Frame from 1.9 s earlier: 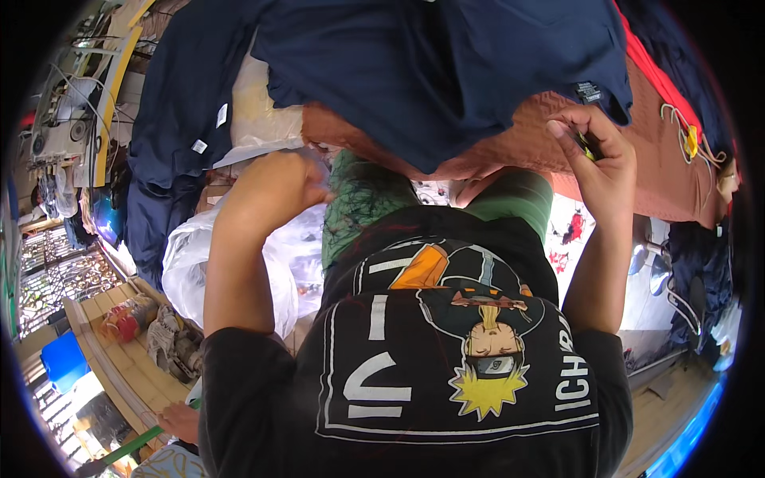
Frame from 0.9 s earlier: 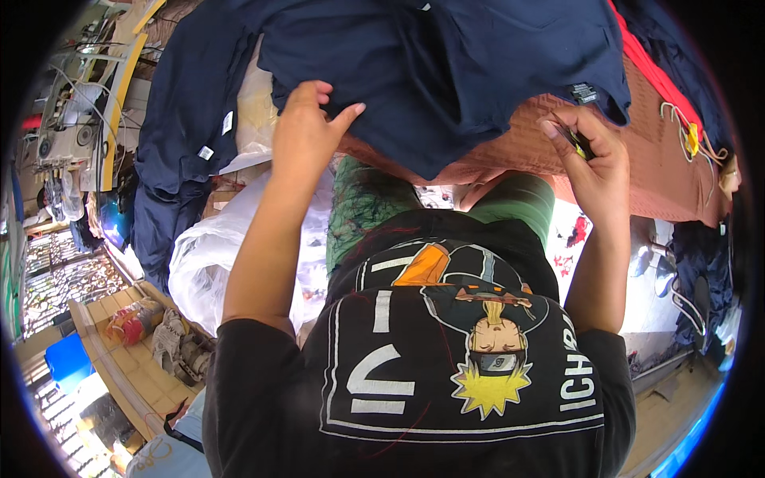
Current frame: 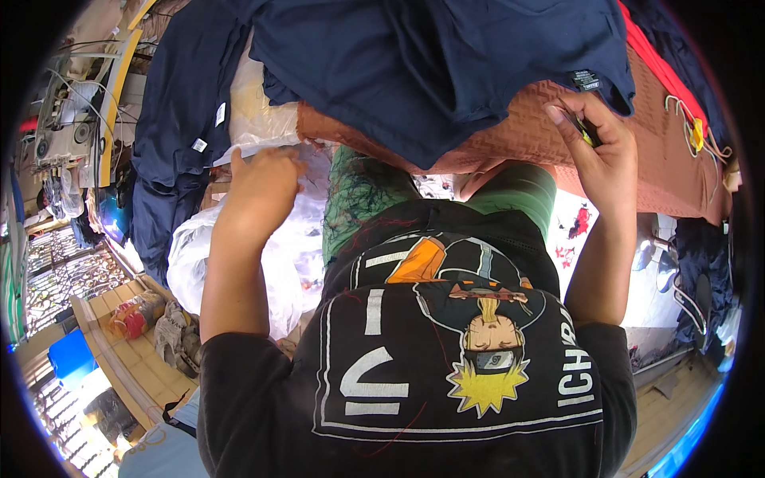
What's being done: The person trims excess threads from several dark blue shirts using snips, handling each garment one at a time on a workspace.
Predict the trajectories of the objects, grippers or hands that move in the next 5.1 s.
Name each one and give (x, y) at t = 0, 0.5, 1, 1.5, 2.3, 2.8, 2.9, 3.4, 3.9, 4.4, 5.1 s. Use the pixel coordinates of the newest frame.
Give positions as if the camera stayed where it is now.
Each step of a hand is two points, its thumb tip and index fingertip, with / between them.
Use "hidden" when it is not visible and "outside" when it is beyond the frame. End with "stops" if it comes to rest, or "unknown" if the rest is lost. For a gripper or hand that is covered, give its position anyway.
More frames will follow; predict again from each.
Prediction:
yellow-handled thread snips: (583, 129) (589, 134) (537, 128) (514, 123) (539, 84) (566, 54) (572, 40) (544, 128) (537, 127) (613, 115) (597, 72)
navy T-shirt with large logo print: (433, 62) (433, 62) (433, 62) (445, 32) (441, 29) (436, 30) (437, 30) (449, 34) (452, 36) (484, 44) outside
left hand: (301, 183)/(298, 170) (308, 181)/(297, 176) (446, 129)/(455, 91) (465, 75)/(459, 78) (494, 112)/(487, 88) (494, 119)/(485, 109) (492, 124)/(481, 115) (493, 100)/(487, 101) (494, 103)/(487, 103) (451, 76)/(410, 96) outside/(459, 3)
right hand: (554, 118)/(555, 107) (559, 129)/(561, 114) (517, 125)/(516, 99) (491, 125)/(493, 112) (505, 79)/(499, 79) (533, 43)/(516, 47) (530, 33)/(519, 37) (527, 131)/(530, 120) (518, 129)/(518, 120) (601, 122)/(600, 97) (551, 48)/(546, 41)

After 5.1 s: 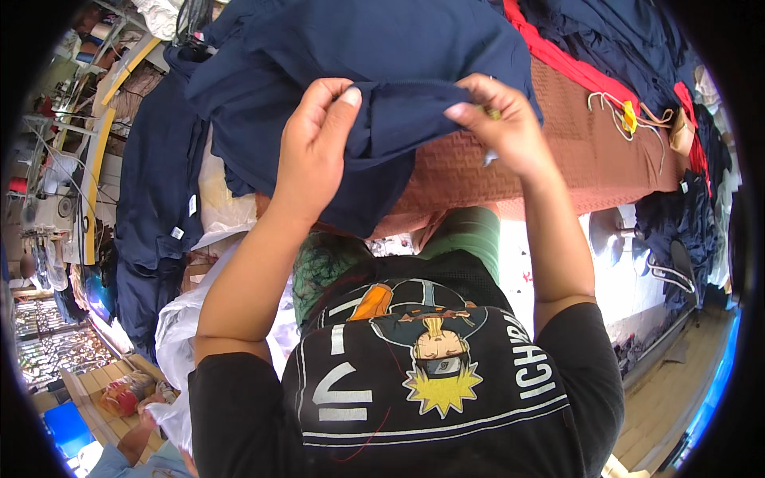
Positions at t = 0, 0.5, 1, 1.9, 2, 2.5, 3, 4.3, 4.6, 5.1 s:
yellow-handled thread snips: (491, 115) (505, 74) (614, 50) (573, 91) (532, 130) (491, 146) (492, 158) (478, 166) (491, 156) (486, 155)
navy T-shirt with large logo print: (365, 78) (370, 73) (356, 86) (389, 117) (397, 112) (401, 107) (392, 98) (380, 96) stops
left hand: (351, 89)/(363, 95) (383, 101)/(405, 110) (439, 220)/(464, 184) (361, 161)/(364, 143) (372, 151)/(380, 137) (407, 137)/(443, 119) (442, 158)/(452, 127) (452, 139)/(443, 143) (453, 139)/(446, 144) (450, 138)/(442, 140)
right hand: (445, 109)/(444, 102) (472, 71)/(464, 84) (592, 42)/(582, 26) (544, 80)/(536, 71) (501, 129)/(492, 120) (466, 149)/(460, 151) (473, 161)/(463, 160) (449, 174)/(459, 165) (473, 166)/(478, 151) (466, 164)/(474, 155)

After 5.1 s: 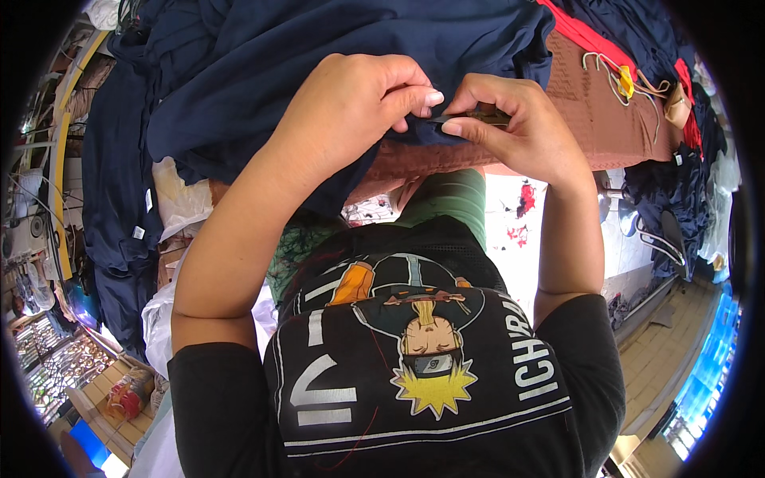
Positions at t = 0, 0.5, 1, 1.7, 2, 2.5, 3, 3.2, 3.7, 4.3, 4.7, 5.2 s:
yellow-handled thread snips: (475, 117) (467, 111) (451, 107) (456, 116) (465, 120) (457, 122) (502, 108) (467, 129) (448, 141) (454, 125) (496, 90) (475, 132)
navy T-shirt with large logo print: (335, 45) (331, 45) (327, 49) (339, 57) (338, 56) (337, 56) (359, 75) (359, 75) (334, 67) (338, 67) (340, 116) (340, 74)
left hand: (429, 97)/(418, 98) (427, 93)/(419, 92) (414, 86)/(409, 85) (406, 112)/(406, 106) (408, 107)/(406, 104) (411, 103)/(409, 102) (324, 114)/(316, 147) (383, 138)/(386, 111) (400, 104)/(395, 108) (402, 110)/(398, 109) (227, 124)/(271, 171) (385, 150)/(377, 131)
right hand: (449, 127)/(460, 116) (450, 123)/(453, 103) (422, 112)/(428, 106) (429, 119)/(437, 99) (451, 129)/(456, 111) (436, 130)/(441, 118) (476, 116)/(475, 87) (429, 151)/(437, 112) (429, 146)/(432, 125) (432, 135)/(437, 116) (477, 92)/(477, 75) (556, 434)/(533, 430)

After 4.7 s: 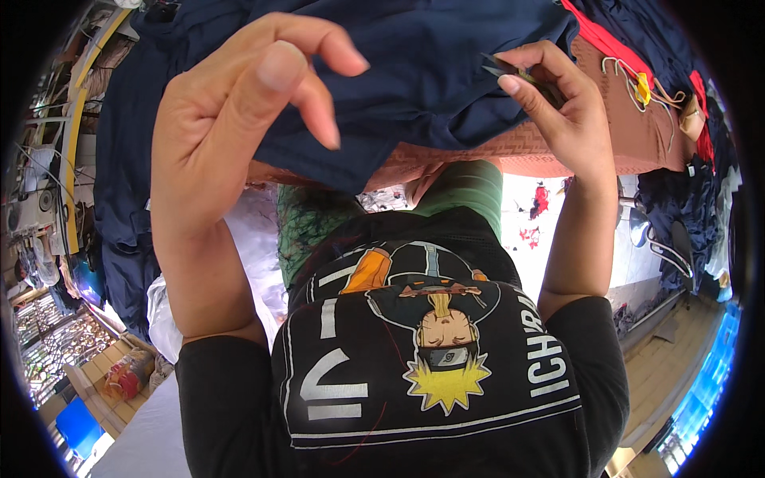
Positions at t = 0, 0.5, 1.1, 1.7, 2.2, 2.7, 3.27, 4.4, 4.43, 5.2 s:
yellow-handled thread snips: (524, 78) (501, 117) (476, 159) (479, 136) (493, 95) (495, 100) (495, 97) (580, 99) stops
navy T-shirt with large logo print: (388, 74) (374, 52) (385, 18) (382, 16) (379, 26) (382, 30) (387, 32) (387, 23) (389, 22) outside
left hand: (281, 63)/(311, 126) (415, 128)/(408, 109) (404, 33)/(419, 49) (423, 72)/(418, 45) (444, 103)/(445, 62) (439, 101)/(440, 58) (441, 108)/(443, 69) outside outside (110, 51)/(174, 23)
right hand: (505, 80)/(504, 64) (572, 424)/(549, 419) (469, 170)/(447, 130) (458, 145)/(449, 112) (456, 86)/(456, 75) (475, 109)/(485, 80) (479, 102)/(490, 77) (525, 77)/(536, 81) (524, 79)/(534, 84) outside

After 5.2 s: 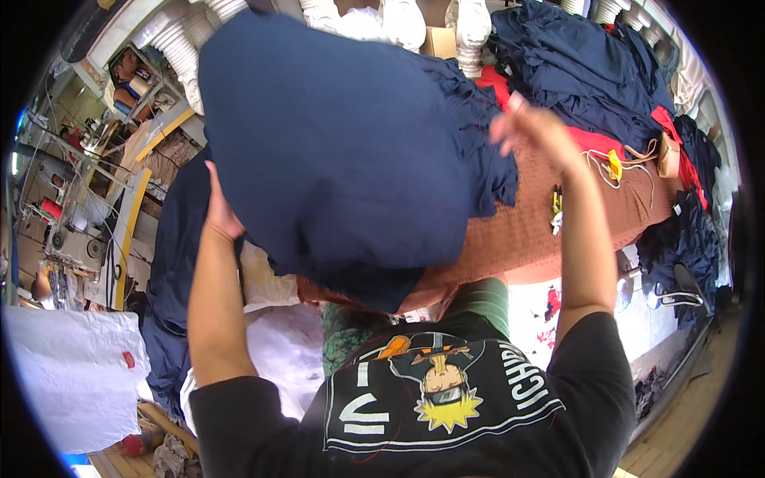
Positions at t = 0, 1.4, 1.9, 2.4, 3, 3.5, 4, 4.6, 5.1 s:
navy T-shirt with large logo print: (341, 155) (85, 334) (172, 350) (175, 356) (180, 357) (180, 365) (189, 342) stops
navy T-shirt with small logo: hidden hidden (375, 146) (375, 146) (375, 146) (375, 146) (375, 146) (378, 79) (408, 121)
left hand: (206, 158)/(254, 153) (69, 379)/(72, 379) (189, 393)/(180, 400) (192, 373)/(206, 376) (200, 385)/(209, 390) (195, 368)/(202, 373) (263, 184)/(242, 167) (272, 10)/(267, 12) (478, 67)/(425, 27)
right hand: (510, 98)/(496, 126) (58, 235)/(66, 225) (230, 204)/(224, 200) (309, 245)/(292, 229) (316, 251)/(295, 235) (309, 263)/(293, 243) (413, 209)/(415, 185) (511, 31)/(509, 33) outside

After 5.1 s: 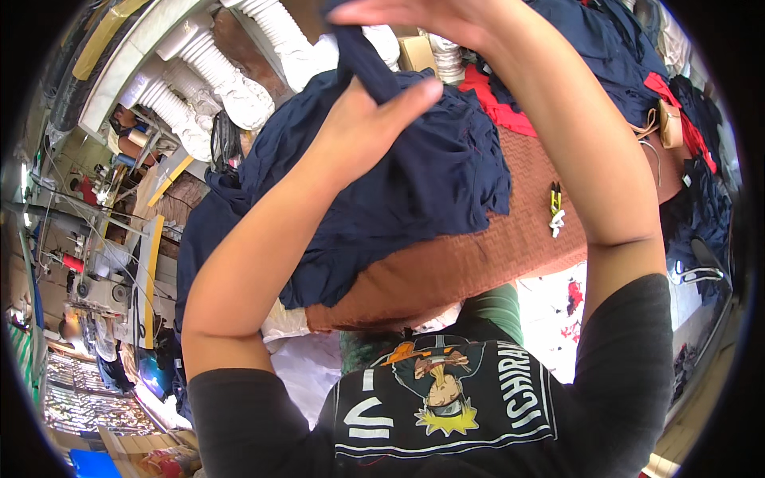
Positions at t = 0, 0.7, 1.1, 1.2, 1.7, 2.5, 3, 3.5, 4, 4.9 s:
navy T-shirt with small logo: (388, 149) (214, 221) (247, 180) (237, 197) (252, 260) (250, 145) (286, 138) (295, 136) (393, 192) (348, 193)
left hand: (436, 90)/(386, 50) (55, 156)/(69, 138) (97, 189)/(108, 178) (115, 196)/(125, 186) (90, 144)/(99, 134) (137, 33)/(154, 15) unknown
right hand: outside (300, 11)/(305, 12) outside (390, 14)/(394, 22) (436, 79)/(442, 87) (378, 129)/(386, 78) (298, 99)/(326, 59) (398, 102)/(375, 77) outside (408, 89)/(395, 77)

